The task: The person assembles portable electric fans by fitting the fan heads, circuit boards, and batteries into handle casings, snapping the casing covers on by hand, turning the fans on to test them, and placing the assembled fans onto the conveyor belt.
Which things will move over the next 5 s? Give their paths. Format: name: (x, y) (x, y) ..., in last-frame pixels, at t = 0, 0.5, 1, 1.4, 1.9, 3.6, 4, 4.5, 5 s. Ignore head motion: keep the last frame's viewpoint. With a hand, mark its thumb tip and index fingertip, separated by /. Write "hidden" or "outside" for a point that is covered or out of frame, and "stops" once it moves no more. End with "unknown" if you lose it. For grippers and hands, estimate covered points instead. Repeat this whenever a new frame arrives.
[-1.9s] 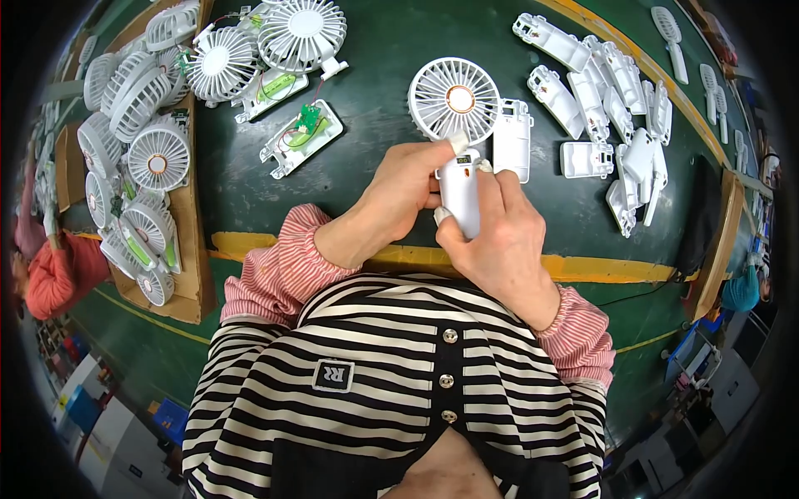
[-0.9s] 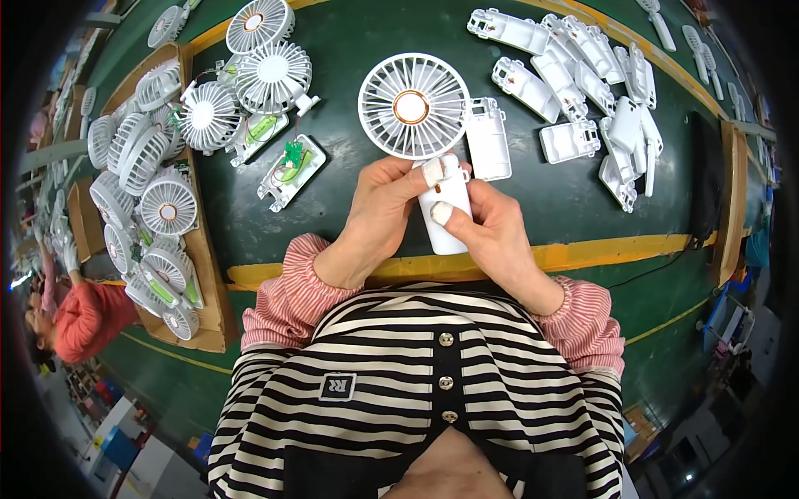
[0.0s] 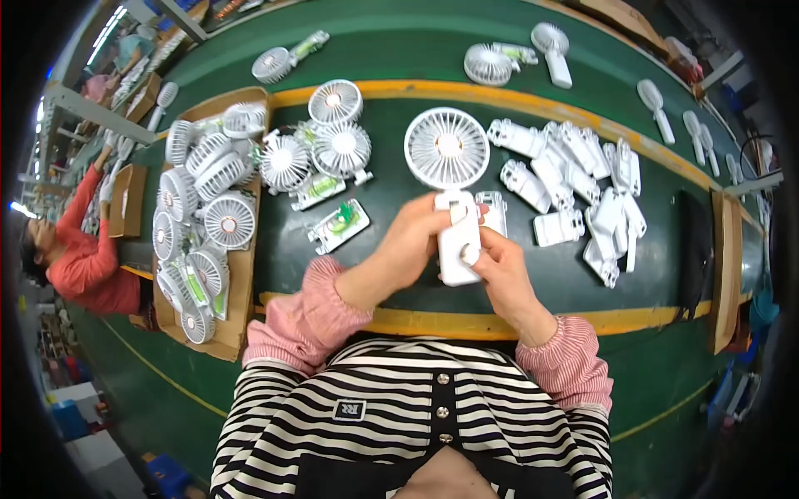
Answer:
white handheld fan: (452, 185) (414, 23) (442, 36) stops
white handheld fan with green battery: (497, 62) (497, 62) (521, 68) (525, 61) (500, 89) (515, 264) (519, 267) (527, 213) (456, 221)
white fan with open handle: (285, 59) (285, 59) (304, 52) (304, 48) (125, 168) hidden hidden hidden hidden
left hand: (456, 207)/(471, 200) (422, 53)/(400, 48) (310, 71)/(308, 40) (313, 60)/(303, 37) (125, 136)/(121, 99) (456, 200)/(457, 163) (450, 210)/(443, 198) (447, 255)/(451, 247) (450, 268)/(455, 250)
right hand: (462, 249)/(452, 233) (525, 160)/(520, 148) (498, 72)/(514, 44) (508, 61)/(532, 34) (546, 73)/(521, 35) (517, 299)/(552, 261) (520, 298)/(548, 254) (556, 190)/(547, 179) (467, 170)/(464, 179)

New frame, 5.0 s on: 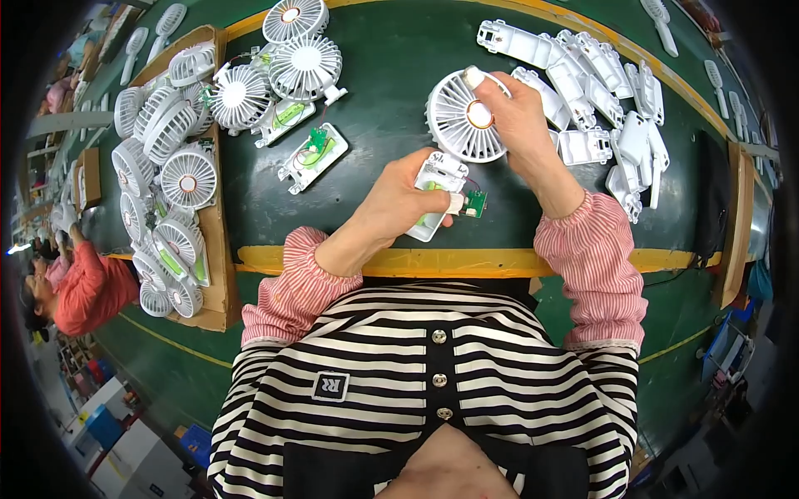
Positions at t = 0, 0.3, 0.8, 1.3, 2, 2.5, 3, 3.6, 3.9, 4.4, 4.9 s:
white handheld fan with green battery: (459, 140) (457, 138) (429, 125) (451, 140) (448, 125) (451, 139) (450, 147) stops
left hand: (454, 197)/(459, 174) (458, 163)/(457, 164) (431, 134)/(440, 148) (444, 164)/(459, 164) (434, 137)/(456, 136) (438, 145)/(455, 151) (433, 135)/(464, 141) (430, 132)/(461, 138) (431, 134)/(462, 142) (430, 134)/(463, 141) (439, 146)/(460, 155)
right hand: (469, 77)/(465, 89) (471, 75)/(465, 88) (470, 177)/(473, 159) (450, 189)/(453, 162) (462, 185)/(463, 181) (476, 179)/(472, 172) (488, 157)/(482, 149) (480, 155)/(482, 151) (481, 160)/(480, 155) (487, 156)/(480, 148) (478, 181)/(479, 168)

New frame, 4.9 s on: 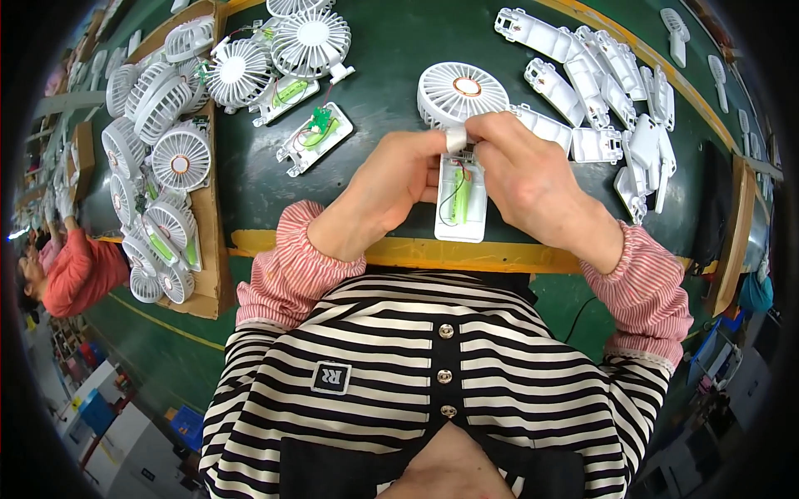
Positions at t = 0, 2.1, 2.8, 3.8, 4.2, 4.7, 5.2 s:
white handheld fan with green battery: (462, 137) (441, 122) (425, 121) (449, 128) stops
white handle casing cover: (531, 32) (531, 32) (503, 37) (463, 225) (460, 180) (459, 179) (461, 188)
left hand: (452, 134)/(472, 144) (443, 142)/(454, 145) (430, 140)/(443, 141) (430, 132)/(463, 144) (430, 122)/(463, 138) (445, 133)/(465, 144) (448, 142)/(463, 148)
right hand: (490, 173)/(493, 160) (478, 246)/(467, 210) (522, 66)/(516, 24) (470, 249)/(485, 197) (462, 200)/(477, 158) (459, 195)/(475, 159) (469, 199)/(494, 176)

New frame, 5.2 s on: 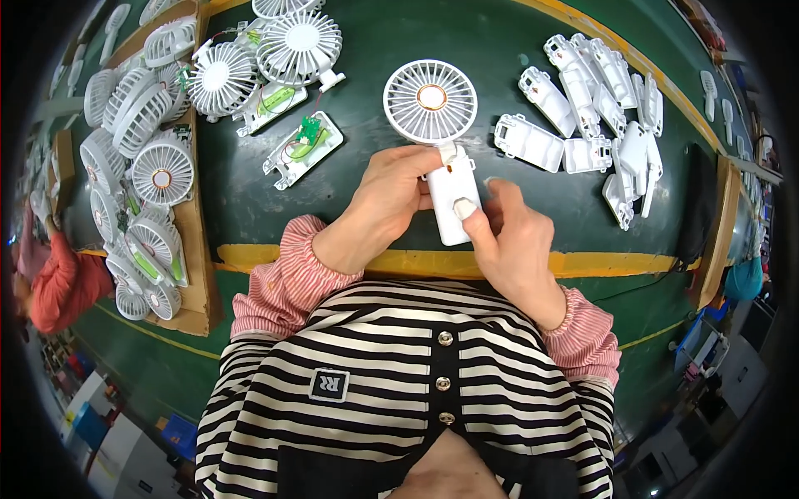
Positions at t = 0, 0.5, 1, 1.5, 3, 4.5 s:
white handheld fan with green battery: (439, 137) (432, 141) (433, 143) (442, 139) (437, 121) outside
white handle casing cover: (454, 200) (451, 199) (450, 201) (461, 202) (468, 184) hidden
left hand: (441, 153)/(456, 158) (435, 156)/(451, 160) (438, 157)/(452, 161) (453, 156)/(468, 156) (462, 167)/(467, 143) (465, 188)/(477, 170)
right hand: (463, 212)/(488, 188) (446, 203)/(439, 211) (446, 205)/(437, 210) (440, 201)/(441, 190) (454, 196)/(450, 179) outside

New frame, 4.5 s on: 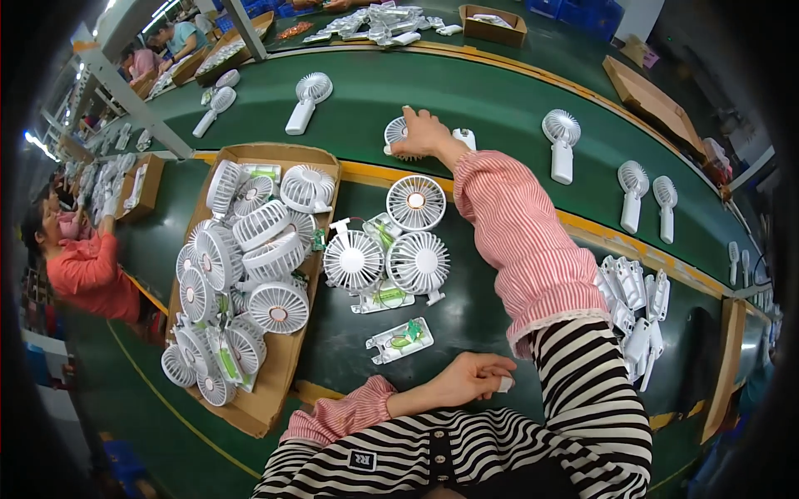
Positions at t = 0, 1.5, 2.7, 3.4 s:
white fan with open handle: (418, 138) (596, 342) (506, 346) (495, 340)
left hand: (505, 383)/(514, 370) (537, 394)/(545, 351) (495, 373)/(502, 359) (490, 349)/(496, 356)
right hand: (391, 153)/(407, 112) (592, 341)/(594, 318) (525, 342)/(521, 324) (508, 378)/(518, 367)

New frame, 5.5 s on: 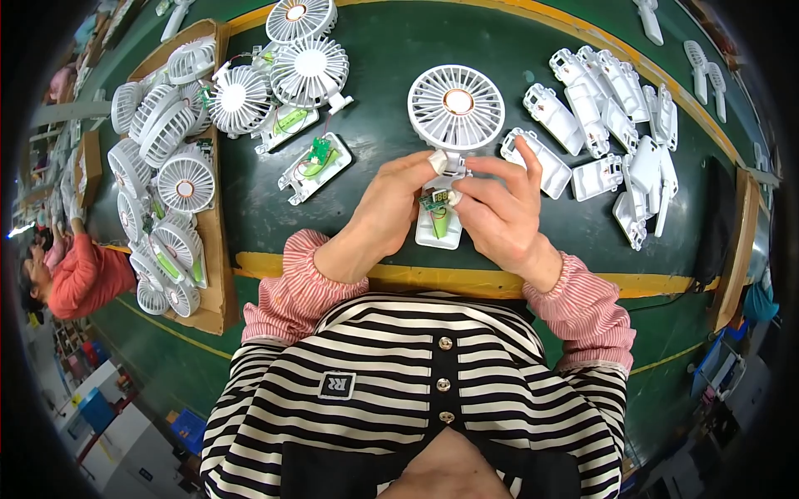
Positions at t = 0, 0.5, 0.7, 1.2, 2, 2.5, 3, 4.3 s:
white fan with open handle: (451, 145) (454, 157) (454, 157) (452, 157) (453, 158) (452, 158) (452, 159) (427, 131)
left hand: (438, 157)/(459, 157) (434, 148)/(459, 156) (432, 150)/(461, 152) (432, 149)/(462, 154) (439, 148)/(465, 161) (446, 168)/(461, 176) (450, 187)/(461, 185) (434, 154)/(446, 151)
right hand: (465, 206)/(464, 201) (492, 174)/(486, 166) (496, 178)/(486, 168) (489, 179)/(483, 171) (491, 182)/(481, 170) (481, 197)/(478, 188) (478, 201)/(483, 194) (454, 248)/(442, 204)

